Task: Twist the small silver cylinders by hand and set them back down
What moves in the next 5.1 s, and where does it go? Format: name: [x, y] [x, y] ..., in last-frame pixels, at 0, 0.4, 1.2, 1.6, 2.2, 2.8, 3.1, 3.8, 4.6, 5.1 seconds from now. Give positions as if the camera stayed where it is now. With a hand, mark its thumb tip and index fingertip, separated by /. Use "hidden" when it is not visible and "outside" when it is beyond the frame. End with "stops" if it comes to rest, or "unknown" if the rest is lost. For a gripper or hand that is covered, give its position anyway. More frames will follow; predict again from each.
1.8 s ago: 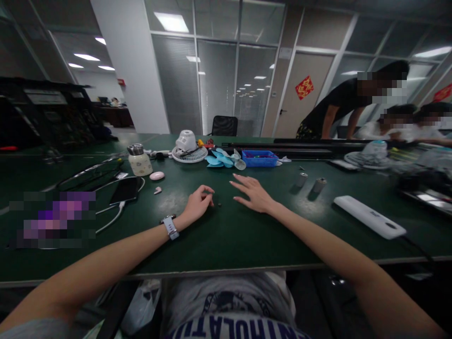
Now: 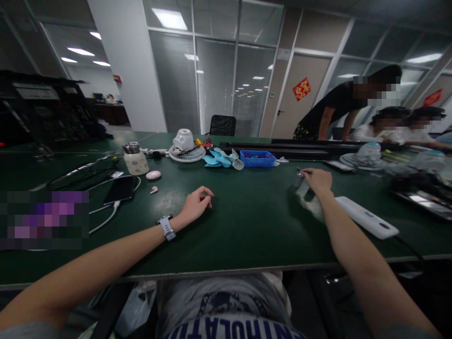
small silver cylinder: [311, 192] [311, 192] [279, 185] [229, 199] [226, 199] [266, 186] [282, 186] [317, 187] stops
tiny dark screw: hidden hidden hidden hidden [220, 193] [217, 201] [217, 201] [273, 187] [321, 176] [319, 177]
left hand: [211, 197]/[212, 196] [211, 197]/[213, 196] [212, 197]/[214, 196] [224, 196]/[225, 188] [219, 194]/[219, 192] [207, 194]/[214, 194] [203, 196]/[209, 201] stops
right hand: [303, 172]/[303, 171] [303, 174]/[303, 173] [274, 191]/[275, 184] [228, 208]/[225, 185] [226, 211]/[223, 184] [263, 193]/[262, 184] unknown

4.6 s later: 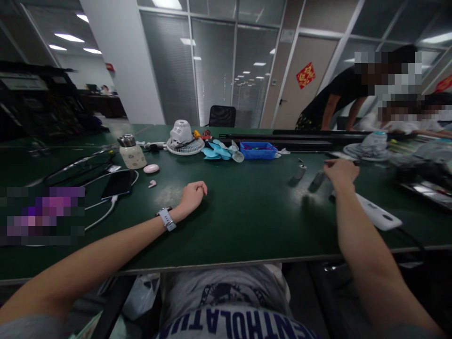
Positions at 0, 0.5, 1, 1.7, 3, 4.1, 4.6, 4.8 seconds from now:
small silver cylinder: [299, 172] [299, 172] [299, 172] [299, 172] [227, 194] [299, 170] stops
tiny dark screw: hidden hidden hidden hidden [228, 189] [217, 194] stops
left hand: [200, 190]/[206, 195] [200, 190]/[206, 195] [201, 190]/[206, 194] [201, 190]/[206, 194] [228, 187]/[222, 177] [201, 186]/[202, 195] stops
right hand: [326, 164]/[327, 162] [324, 169]/[324, 167] [324, 171]/[325, 167] [310, 161]/[316, 156] [225, 202]/[224, 173] [296, 168]/[302, 165] [226, 192]/[221, 181] [224, 195]/[216, 186]

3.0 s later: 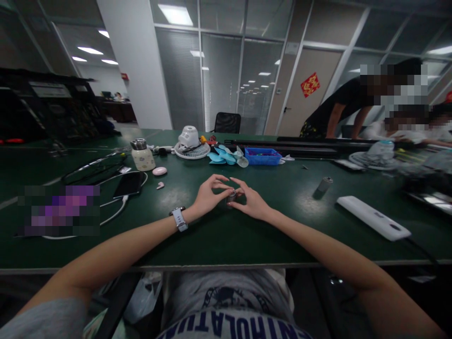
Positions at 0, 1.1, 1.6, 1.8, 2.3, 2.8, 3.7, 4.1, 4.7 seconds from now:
small silver cylinder: [233, 197] [304, 177] stops
small silver cylinder: [325, 185] [325, 185] [325, 185] [325, 185] [325, 185] [325, 185] [325, 185] [325, 185] [294, 180]
tiny dark screw: [233, 192] [221, 197] [221, 197] [221, 197] [250, 183] [305, 168] [304, 168] hidden hidden
left hand: [233, 191]/[227, 181] [206, 189]/[207, 198] [206, 189]/[211, 198] [207, 189]/[211, 198] [207, 190]/[210, 199] [209, 190]/[211, 198] [209, 190]/[212, 198] [210, 190]/[212, 199] [210, 189]/[214, 196]
right hand: [230, 205]/[230, 178] [300, 175]/[307, 172] [231, 196]/[226, 185] [228, 199]/[221, 189] [252, 182]/[252, 181] [310, 167]/[310, 166] [309, 168]/[308, 168] [314, 169]/[322, 167] [287, 186]/[290, 180]

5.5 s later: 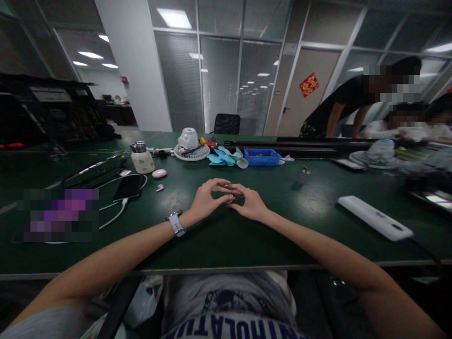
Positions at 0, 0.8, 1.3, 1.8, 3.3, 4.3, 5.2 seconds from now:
small silver cylinder: [304, 176] [304, 176] [304, 176] [304, 176] [304, 176] [304, 176] [278, 176]
small silver cylinder: [232, 196] [230, 196] [244, 189] [313, 185] [322, 183] stops
tiny dark screw: hidden [224, 192] [222, 199] [222, 199] [326, 173] hidden hidden
left hand: [232, 197]/[230, 185] [224, 191]/[219, 180] [209, 184]/[214, 184] [210, 188]/[215, 194] [209, 188]/[213, 194] [209, 188]/[213, 194] [213, 188]/[219, 192]
right hand: [229, 206]/[226, 188] [229, 204]/[229, 183] [241, 195]/[239, 185] [308, 179]/[315, 178] [329, 169]/[333, 160] [314, 168]/[323, 163] [271, 177]/[277, 162]

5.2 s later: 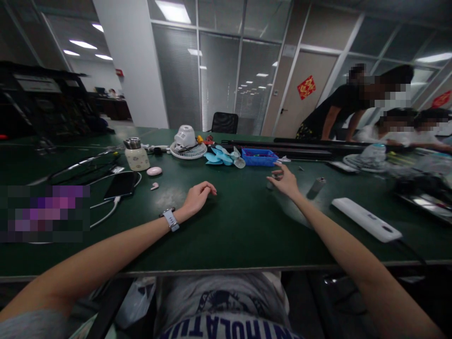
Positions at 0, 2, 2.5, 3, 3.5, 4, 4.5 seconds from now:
small silver cylinder: [275, 177] [303, 177] stops
tiny dark screw: hidden [219, 198] [219, 198] [254, 172] [282, 172] [303, 171] hidden
left hand: [210, 188]/[216, 191] [214, 189]/[214, 189] [206, 185]/[208, 184] [207, 187]/[210, 186] stops
right hand: [268, 177]/[274, 163] [298, 175]/[300, 169] [226, 198]/[218, 190] [258, 175]/[253, 173] unknown

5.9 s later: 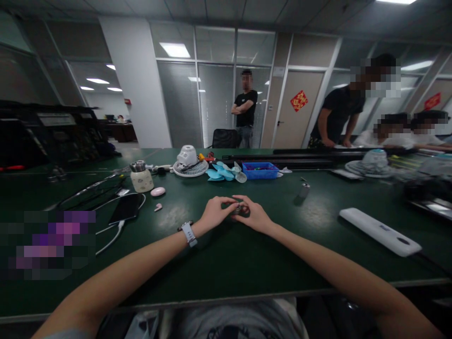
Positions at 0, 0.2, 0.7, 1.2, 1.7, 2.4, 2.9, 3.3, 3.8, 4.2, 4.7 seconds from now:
small silver cylinder: [304, 190] [304, 190] [304, 190] [304, 190] [304, 190] [304, 190] [304, 190] [304, 190] [304, 190] [302, 189] [234, 210]
small silver cylinder: [239, 209] [237, 209] [236, 209] [304, 195] [309, 196] [320, 198] stops
tiny dark screw: hidden hidden [222, 211] [220, 216] [220, 216] [243, 212] [324, 185] [324, 188] hidden hidden hidden
left hand: [238, 204]/[239, 204] [233, 204]/[235, 203] [220, 211]/[220, 207] [211, 202]/[214, 205] [210, 201]/[212, 203] [210, 202]/[210, 203] [211, 202]/[209, 203] [211, 203]/[210, 203] [211, 203]/[210, 203] [211, 203]/[210, 204] [229, 208]/[226, 201]
right hand: [233, 218]/[233, 197] [234, 218]/[232, 196] [234, 217]/[232, 204] [300, 199]/[298, 194] [299, 181]/[304, 173] [249, 213]/[244, 211] [326, 186]/[325, 182] [325, 189]/[326, 187] [308, 182]/[314, 177] [295, 187]/[299, 183] [229, 216]/[227, 194]

